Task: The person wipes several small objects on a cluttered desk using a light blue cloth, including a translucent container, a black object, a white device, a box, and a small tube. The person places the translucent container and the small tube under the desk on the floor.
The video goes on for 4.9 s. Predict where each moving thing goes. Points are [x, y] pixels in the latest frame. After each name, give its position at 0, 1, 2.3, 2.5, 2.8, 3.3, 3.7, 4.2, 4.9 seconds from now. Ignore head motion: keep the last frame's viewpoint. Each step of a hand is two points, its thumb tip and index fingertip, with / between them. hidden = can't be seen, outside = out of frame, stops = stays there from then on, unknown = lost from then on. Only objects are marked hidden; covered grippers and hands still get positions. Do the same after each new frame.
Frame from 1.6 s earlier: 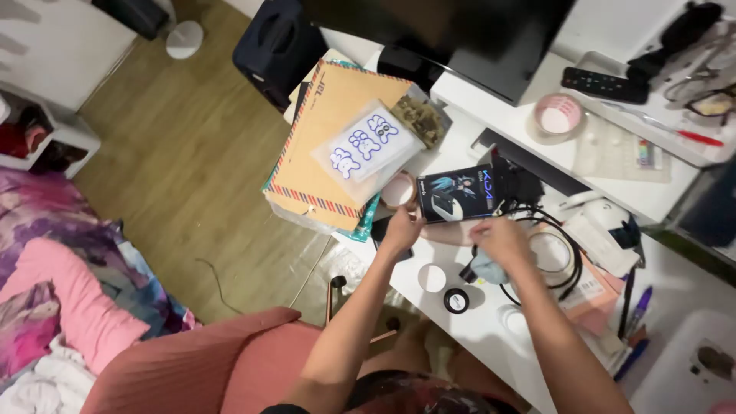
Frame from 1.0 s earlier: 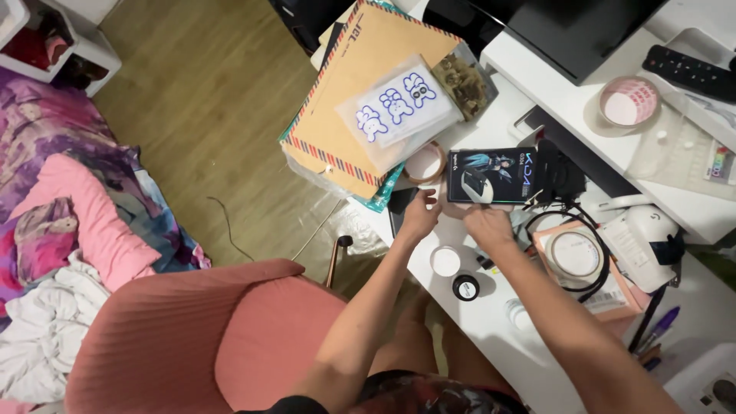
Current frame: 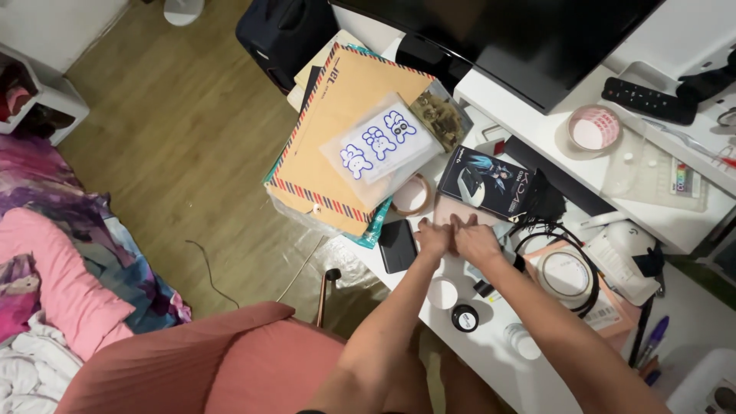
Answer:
light blue cloth: [478, 271] [503, 264] outside outside [733, 222] outside outside outside outside
translucent pinkish container lid: [458, 214] [482, 200] [719, 255] outside outside outside outside outside outside
black K/DA printed box: [488, 183] [509, 164] outside stops
left hand: [449, 223]/[423, 219] [446, 209]/[448, 216] [642, 199]/[699, 206] [692, 228]/outside [610, 195]/outside outside [707, 204]/outside outside outside
right hand: [460, 239]/[457, 212] [489, 235]/[490, 209] [712, 281]/[715, 235] outside [690, 263]/[686, 233] outside outside outside outside

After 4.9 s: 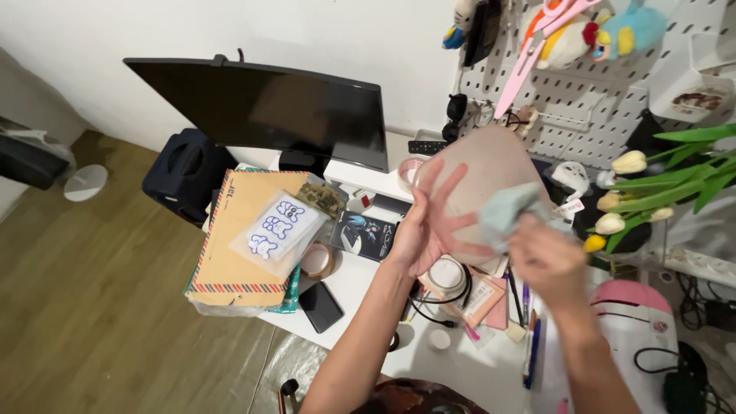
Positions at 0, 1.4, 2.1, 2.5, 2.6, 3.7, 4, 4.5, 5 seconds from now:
light blue cloth: [512, 214] [498, 187] [486, 233] [500, 173] [499, 175] [514, 164] [438, 183] [433, 240] [478, 221]
translucent pinkish container lid: [483, 193] [462, 193] [462, 205] [470, 196] [471, 198] [478, 216] [501, 210] [488, 202] [478, 192]
left hand: [411, 185]/[440, 156] [398, 183]/[429, 161] [438, 212]/[424, 172] [446, 233]/[431, 171] [445, 233]/[432, 172] [440, 238]/[441, 172] [437, 228]/[440, 200] [390, 196]/[437, 170] [435, 195]/[457, 166]
right hand: [521, 234]/[517, 230] [516, 214]/[501, 209] [451, 264]/[458, 219] [497, 201]/[508, 170] [476, 208]/[486, 178] [510, 190]/[497, 164] [441, 218]/[423, 198] [464, 249]/[458, 255] [480, 267]/[467, 247]

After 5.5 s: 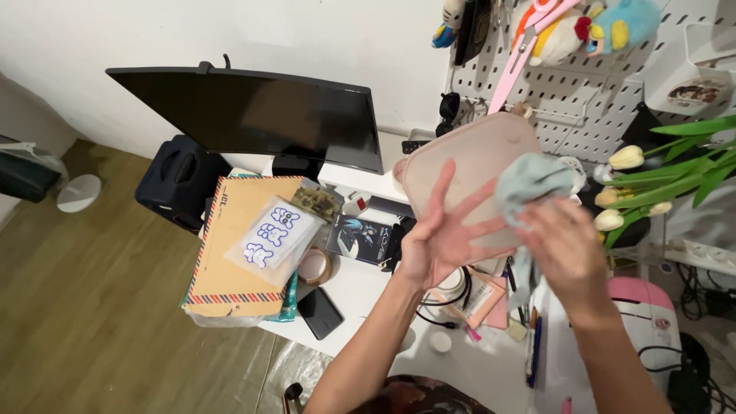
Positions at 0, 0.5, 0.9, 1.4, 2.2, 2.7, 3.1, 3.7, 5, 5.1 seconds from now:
light blue cloth: [531, 187] [506, 155] [451, 252] [516, 156] [594, 175] [546, 246] [549, 258] [501, 319] outside outside
translucent pinkish container lid: [474, 186] [492, 213] [472, 202] [480, 201] [524, 222] [530, 202] [467, 206] [487, 240] outside outside
left hand: [425, 198]/[448, 159] [474, 222]/[486, 189] [398, 200]/[442, 174] [459, 209]/[484, 188] [468, 218]/[500, 190] [451, 216]/[498, 200] [413, 216]/[441, 185] [462, 250]/[442, 192] [641, 386]/[655, 342] outside
right hand: [525, 227]/[523, 216] [487, 200]/[488, 183] [471, 256]/[468, 261] [508, 198]/[505, 176] [568, 219]/[569, 195] [487, 252]/[473, 216] [591, 242]/[575, 260] [487, 296]/[475, 260] outside outside

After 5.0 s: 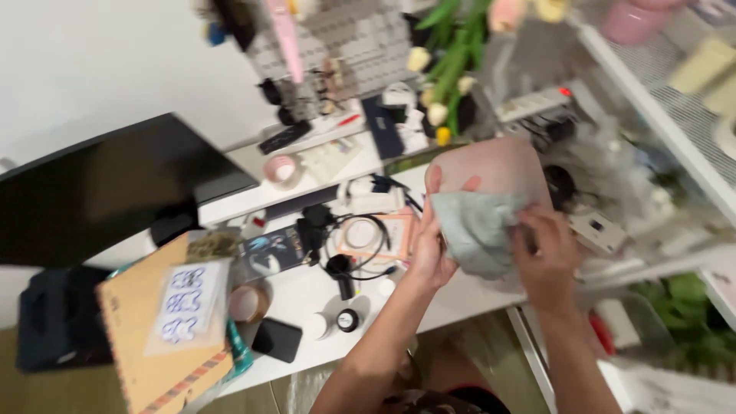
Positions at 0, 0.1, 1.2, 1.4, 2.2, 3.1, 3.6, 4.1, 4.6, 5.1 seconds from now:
light blue cloth: [480, 231] [556, 265] outside outside outside outside outside outside outside hidden
translucent pinkish container lid: [492, 184] [551, 207] [666, 368] [665, 370] [669, 370] [648, 363] [648, 361] [651, 360] [661, 362] [677, 359]
left hand: [434, 199]/[436, 168] [491, 219]/[495, 185] [629, 341]/[629, 325] [630, 337]/[629, 328] [635, 335]/[643, 328] [606, 334]/[611, 324] [604, 334]/[607, 328] [604, 339]/[602, 332] [618, 340]/[612, 331] [629, 347]/[654, 340]
right hand: [510, 233]/[517, 220] [607, 267]/[615, 261] [659, 399]/[669, 400] [664, 400]/[681, 413] [675, 407]/[673, 410] [646, 406]/[667, 400] [645, 405]/[669, 401] [644, 403]/[652, 402] [649, 403]/[659, 403] [656, 395]/[706, 375]

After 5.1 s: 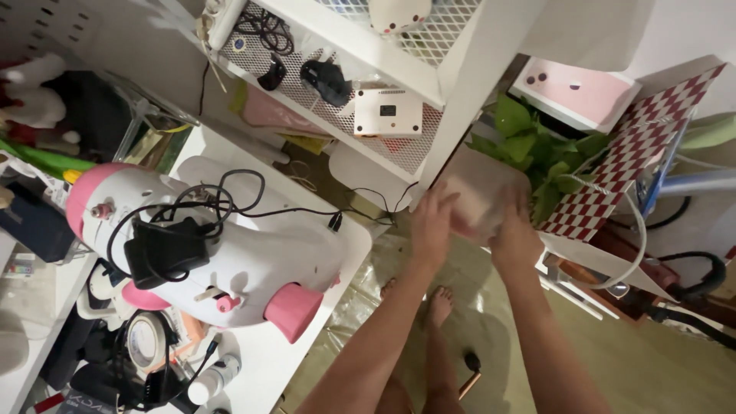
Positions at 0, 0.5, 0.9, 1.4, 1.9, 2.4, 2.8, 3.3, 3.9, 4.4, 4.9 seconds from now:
light blue cloth: hidden hidden hidden hidden hidden [486, 293] [339, 390] outside outside [53, 404] [44, 383]
translucent pinkish container lid: [481, 193] [491, 189] [499, 190] [491, 188] [497, 205] [479, 212] hidden hidden hidden hidden hidden
left hand: [446, 216]/[455, 192] [487, 195]/[484, 164] [493, 204]/[492, 169] [470, 207]/[465, 175] [457, 225]/[458, 190] [451, 247]/[452, 217] outside/[240, 398] outside outside outside outside
right hand: [496, 240]/[509, 185] [496, 232]/[522, 173] [475, 226]/[507, 191] [478, 239]/[502, 206] [489, 254]/[501, 227] [493, 264]/[497, 243] [341, 352]/[342, 336] outside [34, 409]/outside outside/[11, 401] [41, 408]/[23, 368]

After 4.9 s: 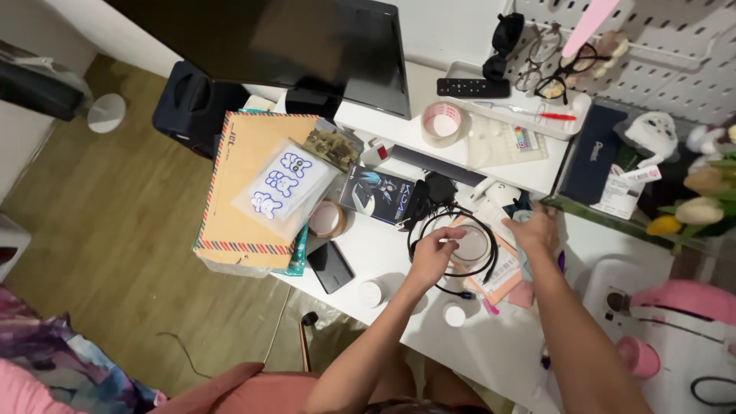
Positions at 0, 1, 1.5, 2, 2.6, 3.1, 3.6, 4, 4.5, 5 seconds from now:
light blue cloth: [523, 221] [515, 249] [507, 275] [559, 253] [518, 246] [559, 255] [657, 263] [693, 237] [592, 251] [665, 244]
round black object: [438, 189] [444, 199] [465, 243] [470, 227] [490, 232] [520, 215] [538, 200] [533, 206] [536, 205] [559, 213]
left hand: [453, 244]/[463, 234] [425, 245]/[429, 232] [437, 223]/[470, 220] [433, 219]/[484, 217] [477, 227]/[524, 209] [507, 202]/[570, 201] [522, 179]/[591, 183] [514, 190]/[583, 199] [519, 186]/[579, 190] [543, 191]/[600, 203]
right hand: [503, 221]/[534, 201] [450, 214]/[446, 206] [514, 271]/[518, 240] [582, 278]/[557, 261] [536, 279]/[510, 247] [582, 287]/[562, 244] [640, 286]/[614, 241] [673, 267]/[642, 232] [613, 273]/[571, 244] [648, 263]/[618, 218]

